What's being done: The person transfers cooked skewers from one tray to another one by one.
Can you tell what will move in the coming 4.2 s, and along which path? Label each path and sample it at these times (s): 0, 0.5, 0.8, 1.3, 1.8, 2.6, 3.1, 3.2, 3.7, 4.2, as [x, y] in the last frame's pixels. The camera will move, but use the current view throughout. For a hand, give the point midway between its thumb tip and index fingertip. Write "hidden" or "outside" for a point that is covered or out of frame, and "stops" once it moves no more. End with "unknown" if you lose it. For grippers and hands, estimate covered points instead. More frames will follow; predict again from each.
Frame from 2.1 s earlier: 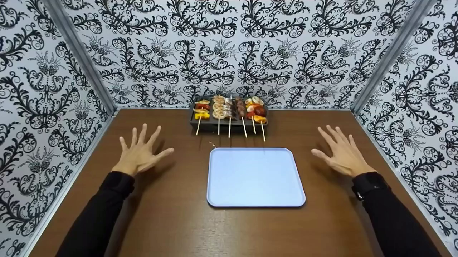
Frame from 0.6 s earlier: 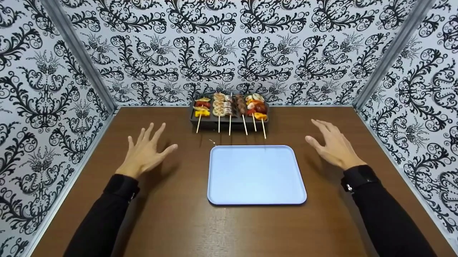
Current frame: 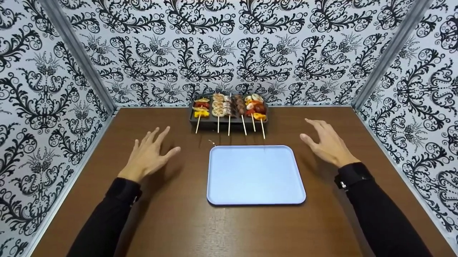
left hand: [174, 139] [180, 142] [181, 144] [187, 145] [194, 149] [202, 153] [204, 154] [205, 154] [208, 155] [212, 157]
right hand: [305, 130] [301, 130] [297, 131] [291, 129] [283, 130] [275, 129] [270, 129] [269, 128] [267, 129] [265, 129]

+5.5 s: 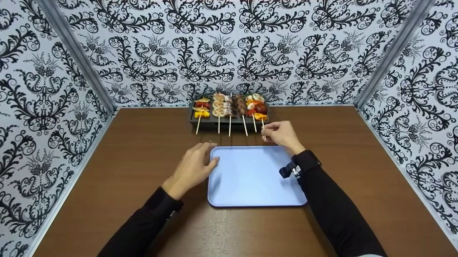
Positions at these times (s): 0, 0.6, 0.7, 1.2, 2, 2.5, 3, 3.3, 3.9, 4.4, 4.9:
skewer with mushroom, lotus root and orange peppers: [260, 109] [261, 107] [261, 106] [263, 104] [269, 110] [272, 114] [275, 119] [276, 122] [276, 130] [278, 135] [280, 143]
left hand: [218, 153] [226, 149] [227, 149] [229, 149] [216, 151] [209, 155] [209, 161] [212, 164] [213, 167] stops
right hand: [264, 133] [266, 131] [266, 130] [268, 129] [275, 137] [279, 142] [283, 149] [284, 153] [286, 161] [289, 168] [292, 176]

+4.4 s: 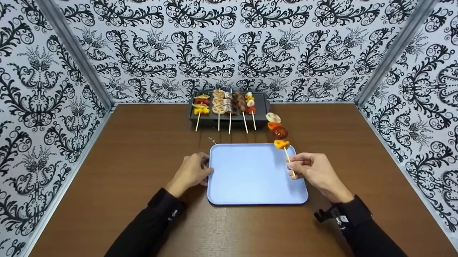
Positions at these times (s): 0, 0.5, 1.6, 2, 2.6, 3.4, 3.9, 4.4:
skewer with mushroom, lotus root and orange peppers: [279, 133] [281, 141] [285, 164] [283, 167] [290, 169] [288, 178] stops
right hand: [290, 166] [292, 174] [299, 195] [297, 194] [299, 200] [300, 196] [300, 180] [294, 161]

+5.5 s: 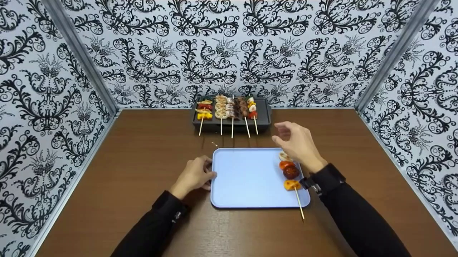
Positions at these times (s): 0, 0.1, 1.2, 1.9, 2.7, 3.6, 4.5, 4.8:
skewer with white balls and green, yellow and red peppers: [253, 109] [253, 109] [253, 109] [252, 108] [252, 109] [254, 109] [258, 110] [261, 114]
right hand: [276, 134] [273, 132] [259, 124] [256, 126] [259, 129] [259, 128] [264, 132] [268, 137]

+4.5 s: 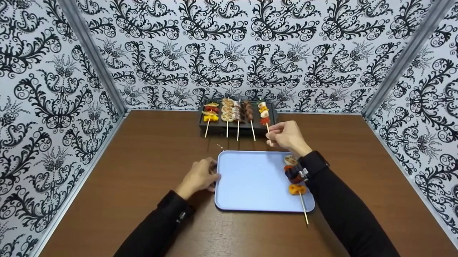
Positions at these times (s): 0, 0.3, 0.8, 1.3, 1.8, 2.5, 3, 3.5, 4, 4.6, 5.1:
skewer with white balls and green, yellow and red peppers: [264, 114] [267, 117] [274, 125] [279, 135] [282, 147] [282, 164] [282, 171] [282, 173] stops
right hand: [269, 135] [273, 140] [280, 151] [285, 162] [290, 177] [293, 195] [293, 202] [290, 203] stops

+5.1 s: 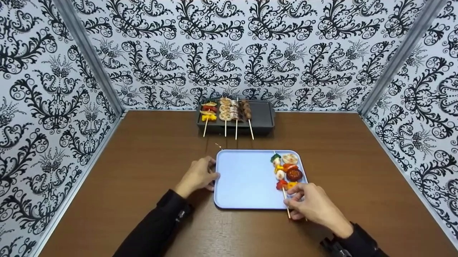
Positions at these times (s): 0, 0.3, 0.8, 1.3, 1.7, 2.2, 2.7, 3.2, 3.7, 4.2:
right hand: [287, 201] [290, 194] [290, 183] [286, 166] [282, 152] [274, 140] [270, 134] [263, 129] [255, 127] [252, 131]

